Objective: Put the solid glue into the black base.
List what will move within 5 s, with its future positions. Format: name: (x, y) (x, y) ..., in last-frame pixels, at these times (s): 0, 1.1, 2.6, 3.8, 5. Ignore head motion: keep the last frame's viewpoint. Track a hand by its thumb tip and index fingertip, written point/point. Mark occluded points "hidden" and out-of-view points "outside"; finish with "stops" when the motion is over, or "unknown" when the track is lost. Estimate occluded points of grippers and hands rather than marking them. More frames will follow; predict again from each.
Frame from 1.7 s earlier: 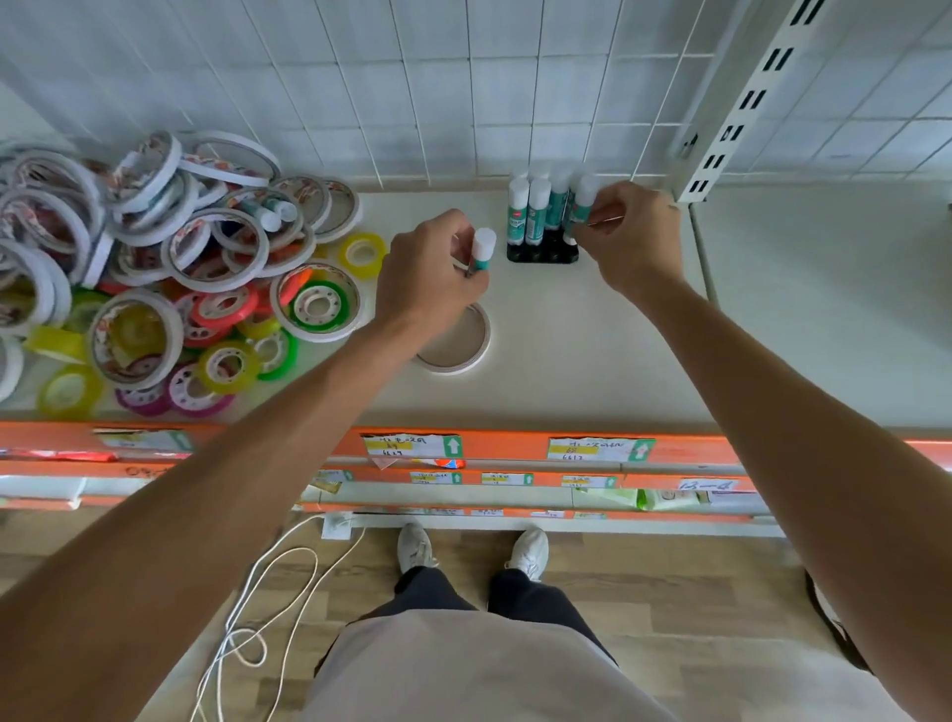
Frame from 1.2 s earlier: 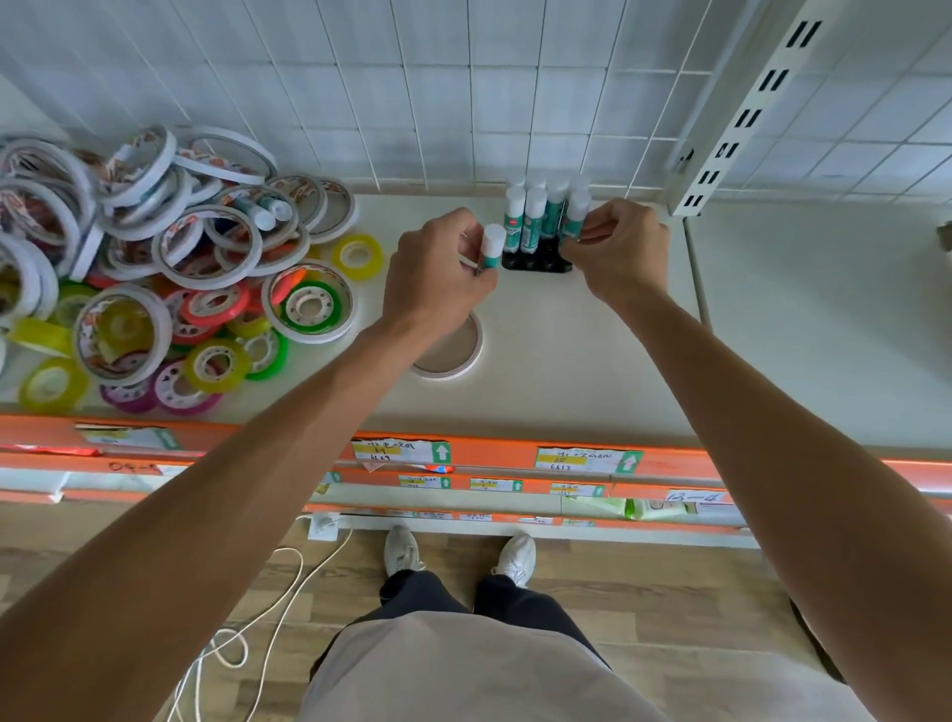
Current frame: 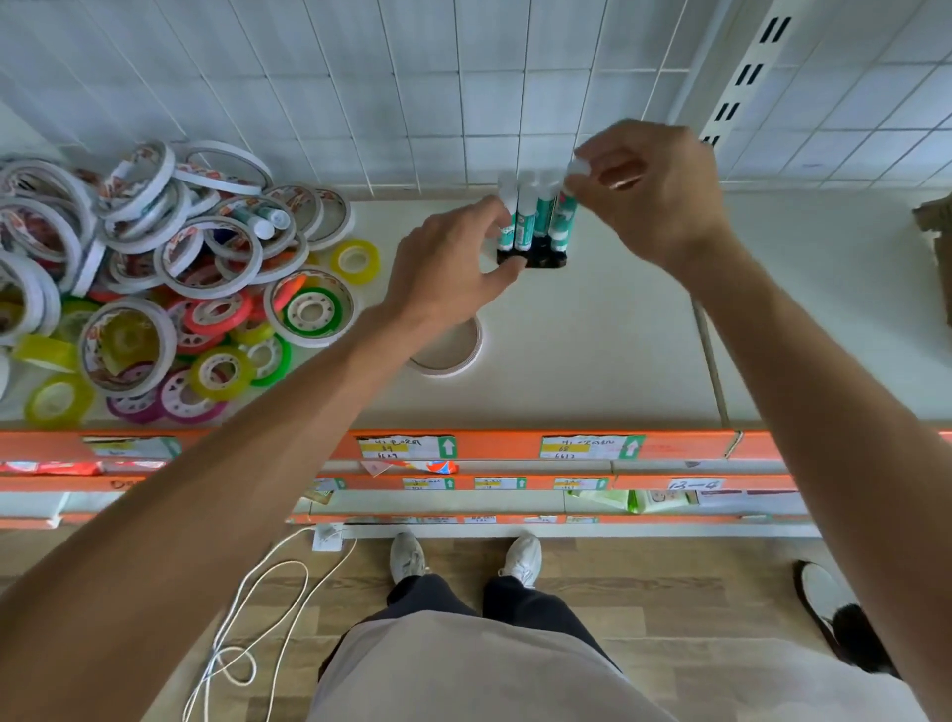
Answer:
green and white glue stick: hidden hidden hidden (91, 184) (58, 170)
left hand: (524, 261)/(505, 227) (504, 269)/(494, 249) (76, 201)/(80, 183) (58, 176)/(49, 158) outside
right hand: (571, 177)/(581, 162) (563, 215)/(557, 192) (192, 227)/(239, 243) (131, 197)/(136, 180) (17, 140)/(44, 129)

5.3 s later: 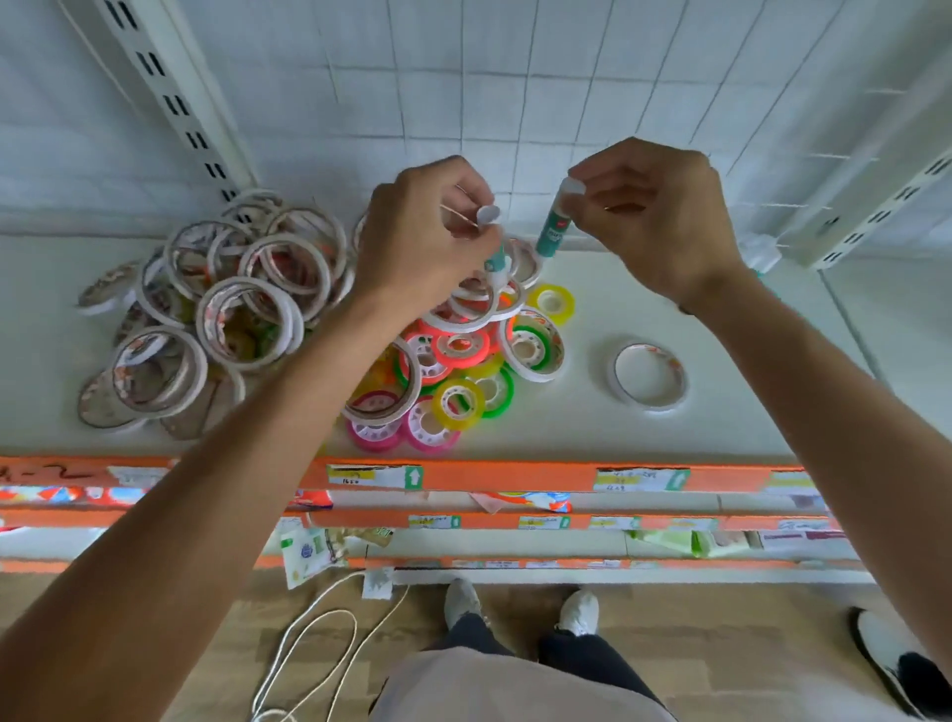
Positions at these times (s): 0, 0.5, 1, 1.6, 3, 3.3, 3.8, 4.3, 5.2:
green and white glue stick: (558, 220) (761, 270) (715, 283) stops
green and white glue stick: (492, 246) (700, 284) (682, 298) (701, 294) (759, 279) (742, 284) (737, 289) stops
left hand: (497, 228)/(487, 210) (708, 269)/(700, 260) (686, 286)/(681, 275) (706, 283)/(701, 269) (697, 315)/(693, 295) (698, 311)/(695, 292) (706, 311)/(704, 293) (661, 324)/(666, 305) (501, 321)/(503, 301)
right hand: (568, 207)/(578, 190) (782, 246)/(785, 241) (734, 267)/(739, 262) (722, 275)/(736, 266) (775, 260)/(774, 250) (750, 268)/(752, 257) (744, 273)/(746, 270) (740, 272)/(752, 224) (504, 273)/(489, 247)

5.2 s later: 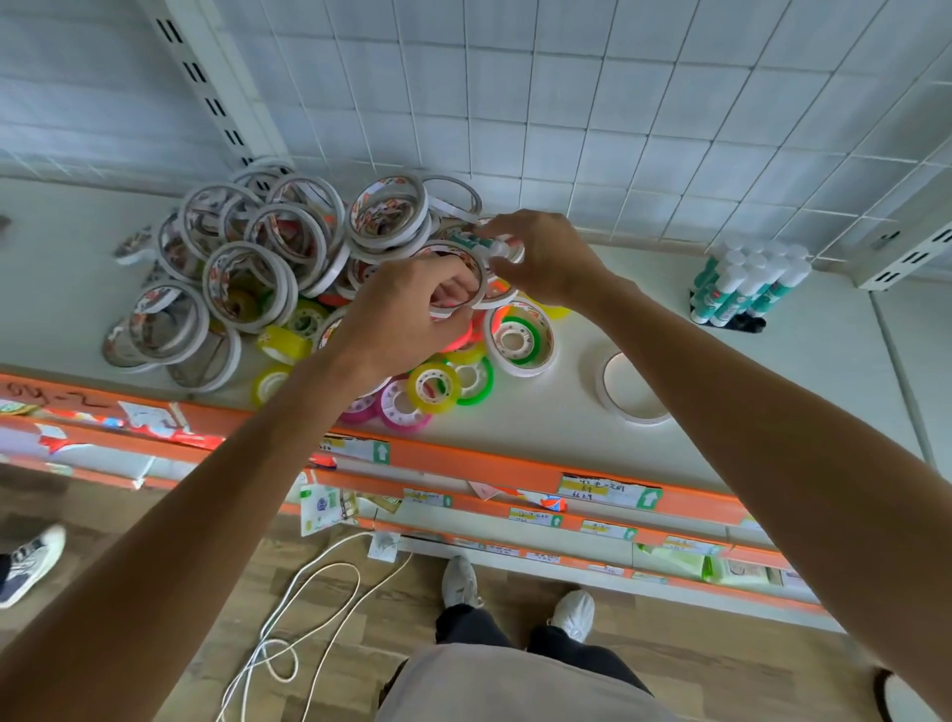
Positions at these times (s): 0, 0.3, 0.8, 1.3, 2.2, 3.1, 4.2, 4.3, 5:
green and white glue stick: (495, 244) (489, 247) (504, 255) (530, 272) (530, 291) (662, 334) (793, 304) stops
green and white glue stick: (472, 243) (472, 243) (487, 261) (502, 279) (517, 265) (591, 300) (704, 341) (701, 339) (714, 336)
left hand: (468, 310)/(474, 290) (469, 310)/(475, 290) (471, 305)/(478, 289) (496, 276)/(501, 266) (527, 264)/(520, 253) (595, 306)/(595, 292) (734, 344)/(718, 334) (733, 342)/(720, 335) (747, 340)/(732, 330)
right hand: (491, 261)/(480, 233) (482, 262)/(481, 245) (510, 270)/(508, 251) (536, 274)/(541, 269) (539, 292)/(532, 282) (656, 335)/(674, 310) (790, 296)/(789, 278) (789, 295)/(788, 280) (800, 281)/(804, 246)

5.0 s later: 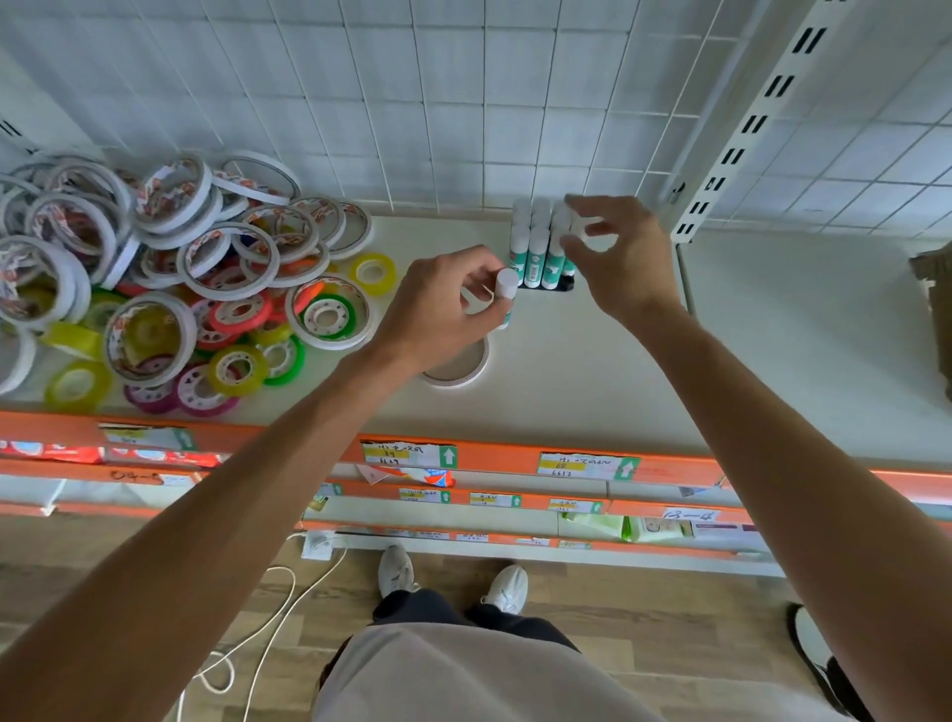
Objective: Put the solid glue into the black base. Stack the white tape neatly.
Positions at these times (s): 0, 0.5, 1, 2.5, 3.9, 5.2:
green and white glue stick: (518, 253) (518, 253) (518, 253) (520, 247) hidden (591, 242)
green and white glue stick: (535, 258) (535, 258) (535, 258) (537, 252) hidden (608, 243)
green and white glue stick: (555, 259) (555, 259) (555, 259) (555, 254) hidden (627, 243)
green and white glue stick: (506, 295) (536, 298) (599, 274) (574, 256) hidden (645, 245)
black glue stick base: (544, 283) (544, 283) (544, 283) (540, 281) (618, 268) (605, 265)
white tape roll: (452, 353) (452, 353) (452, 353) (452, 353) (452, 353) (489, 261)
left hand: (508, 293)/(500, 286) (539, 302)/(534, 291) (538, 307)/(532, 274) (528, 271)/(525, 224) (586, 275)/(614, 187) (358, 375)/(368, 334)
right hand: (568, 234)/(570, 201) (550, 291)/(557, 288) (609, 251)/(610, 244) (551, 271)/(571, 231) (636, 275)/(654, 185) (454, 280)/(501, 240)

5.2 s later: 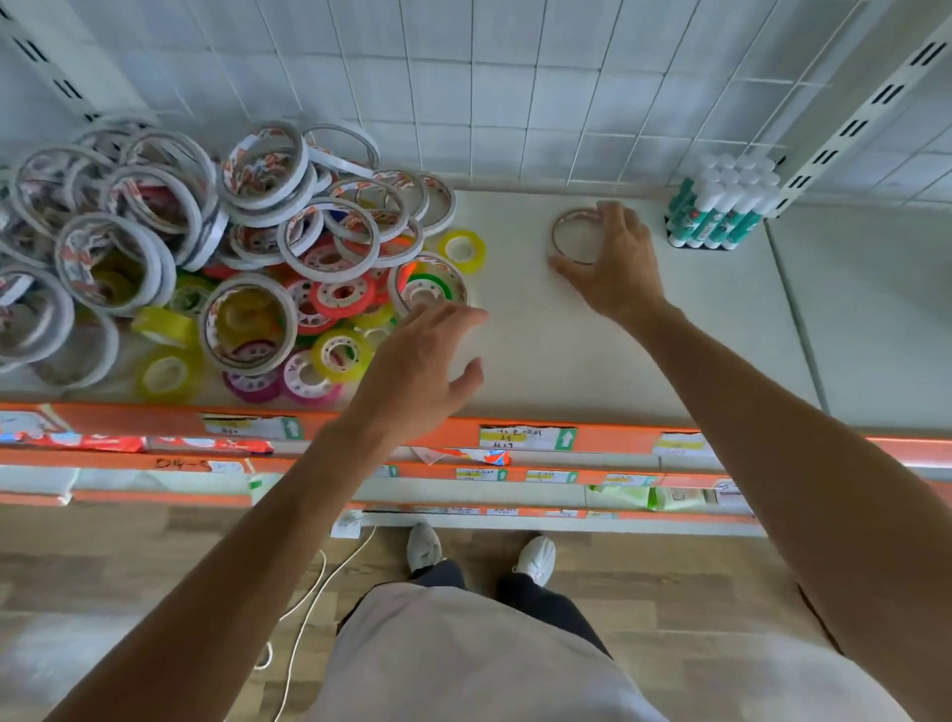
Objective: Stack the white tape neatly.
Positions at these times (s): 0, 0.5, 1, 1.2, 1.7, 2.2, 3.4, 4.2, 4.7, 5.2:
white tape roll: (428, 289) (428, 289) (428, 289) (428, 289) (431, 293) (453, 297) (597, 221) stops
white tape roll: (329, 240) (329, 240) (329, 240) (329, 240) (334, 240) (357, 255) (537, 311) stops
left hand: (475, 360)/(480, 316) (505, 361)/(513, 320) (474, 383)/(481, 334) (421, 357)/(424, 306) (350, 287)/(335, 263) (361, 302)/(358, 290) (540, 345)/(515, 297) stops
right hand: (552, 259)/(596, 215) (562, 245)/(603, 208) (532, 285)/(566, 226) (462, 329)/(485, 265) (413, 326)/(448, 261) (427, 336)/(458, 254) (572, 246)/(621, 188) (568, 246)/(626, 182) stops

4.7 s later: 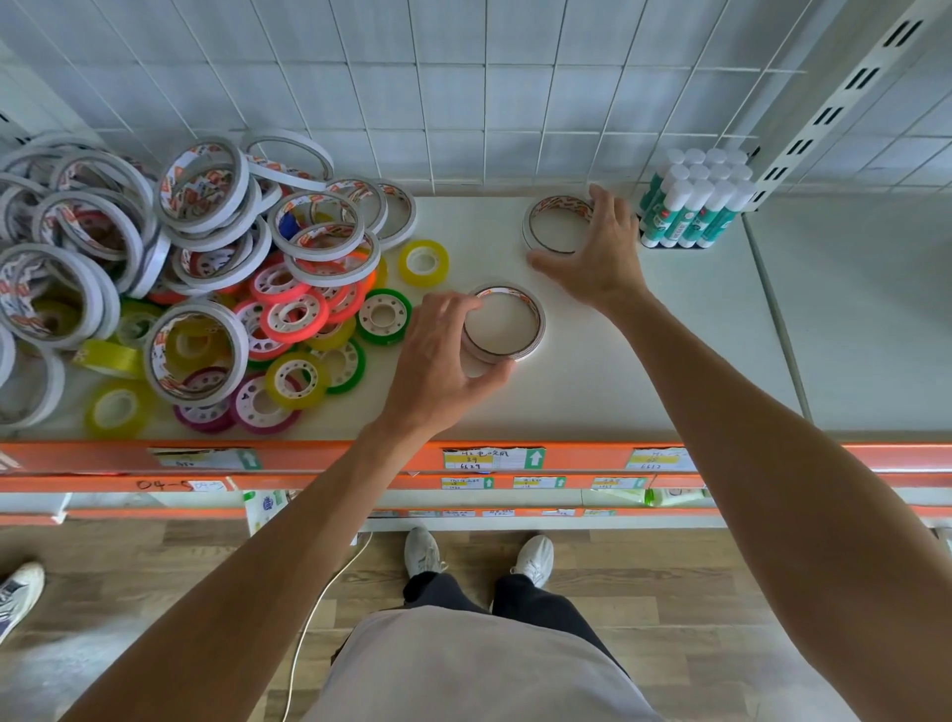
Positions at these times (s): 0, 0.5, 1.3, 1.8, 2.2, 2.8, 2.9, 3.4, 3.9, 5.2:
white tape roll: (503, 323) (502, 324) (502, 324) (503, 322) (503, 323) (501, 322) (500, 320) (571, 281) (576, 240) (563, 215)
left hand: (506, 361)/(480, 311) (507, 360)/(479, 311) (506, 361)/(479, 312) (507, 358)/(477, 311) (507, 360)/(478, 311) (507, 360)/(476, 297) (509, 357)/(469, 292) (564, 332)/(536, 238) (549, 288)/(537, 192) (507, 274)/(510, 191)
right hand: (530, 254)/(591, 188) (527, 253)/(590, 187) (529, 252)/(594, 189) (569, 203)/(578, 179) (579, 199)/(579, 189) (567, 234)/(576, 216) (555, 298)/(563, 265) (585, 283)/(603, 244) (566, 293)/(590, 201) (540, 257)/(591, 182)

